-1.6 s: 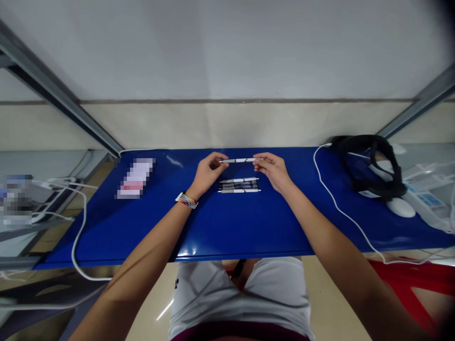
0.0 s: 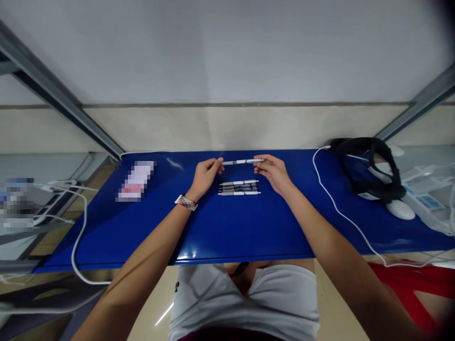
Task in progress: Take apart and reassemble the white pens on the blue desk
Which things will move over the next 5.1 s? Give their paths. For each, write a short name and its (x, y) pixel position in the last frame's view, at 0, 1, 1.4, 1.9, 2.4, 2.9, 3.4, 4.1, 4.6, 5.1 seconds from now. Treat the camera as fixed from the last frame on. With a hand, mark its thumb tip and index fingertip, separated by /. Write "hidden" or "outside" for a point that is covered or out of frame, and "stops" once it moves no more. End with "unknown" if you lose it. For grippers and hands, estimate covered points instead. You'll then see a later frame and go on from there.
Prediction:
left hand: (223, 158)/(223, 171) (225, 163)/(225, 161) stops
right hand: (255, 163)/(255, 158) (261, 158)/(264, 158) stops

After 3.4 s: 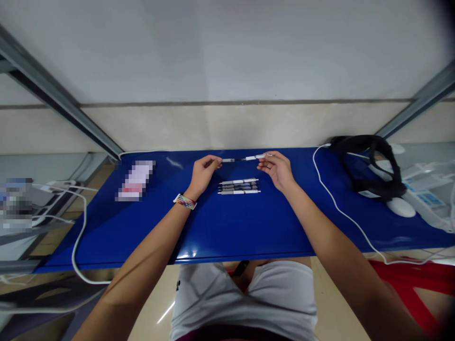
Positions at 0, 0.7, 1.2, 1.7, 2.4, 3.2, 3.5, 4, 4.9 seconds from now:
left hand: (223, 159)/(222, 163) (222, 159)/(222, 163) (223, 159)/(222, 163) (223, 160)/(223, 163) (223, 160)/(223, 163) (223, 160)/(223, 164) (225, 160)/(225, 167) (223, 156)/(217, 178) (225, 158)/(224, 168)
right hand: (264, 156)/(266, 156) (264, 156)/(266, 156) (264, 157)/(266, 156) (264, 156)/(266, 156) (264, 156)/(266, 156) (263, 157)/(266, 156) (259, 157)/(263, 158) (255, 162)/(257, 159) (253, 165)/(255, 162)

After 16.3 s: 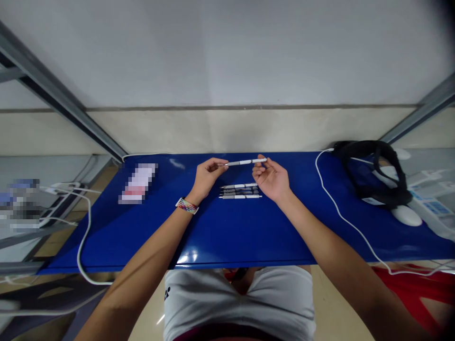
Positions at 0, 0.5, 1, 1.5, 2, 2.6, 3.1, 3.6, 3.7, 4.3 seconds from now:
white pen with gray grip: (245, 162) (245, 161) (244, 161) (242, 173) (241, 181) stops
left hand: (229, 167)/(227, 163) (228, 167)/(227, 162) (228, 166)/(226, 162) (231, 172)/(232, 172) (232, 181)/(233, 183) (232, 171)/(236, 175) (228, 169)/(233, 174) (228, 167)/(232, 174) (228, 167)/(232, 173) (222, 165)/(227, 171)
right hand: (265, 158)/(262, 156) (266, 157)/(261, 156) (267, 155)/(259, 156) (252, 172)/(250, 169) (252, 179)/(250, 181) (253, 174)/(249, 175) (251, 174)/(245, 172) (248, 177)/(242, 178) (247, 178)/(242, 179) (243, 196)/(241, 199)

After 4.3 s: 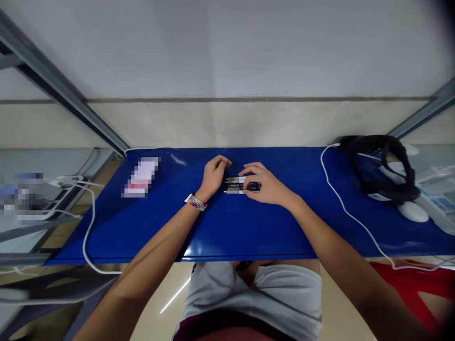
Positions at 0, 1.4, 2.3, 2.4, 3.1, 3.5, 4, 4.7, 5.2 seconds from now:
white pen with pinkish grip: (243, 192) (242, 192) (247, 162) (247, 163) (248, 161) (249, 160) stops
left hand: (226, 159)/(231, 165) (230, 162)/(234, 168) (236, 164)/(237, 162) (236, 165)/(236, 162) (234, 160)/(233, 164) (232, 159)/(233, 166) (233, 161)/(233, 165) (227, 159)/(228, 156) (227, 159)/(228, 156)
right hand: (247, 191)/(245, 194) (245, 195)/(247, 195) (261, 159)/(259, 160) (261, 160)/(259, 159) (259, 160)/(260, 158) (260, 159)/(261, 158) (261, 159)/(262, 157) (267, 155)/(267, 154) (270, 154)/(271, 154)

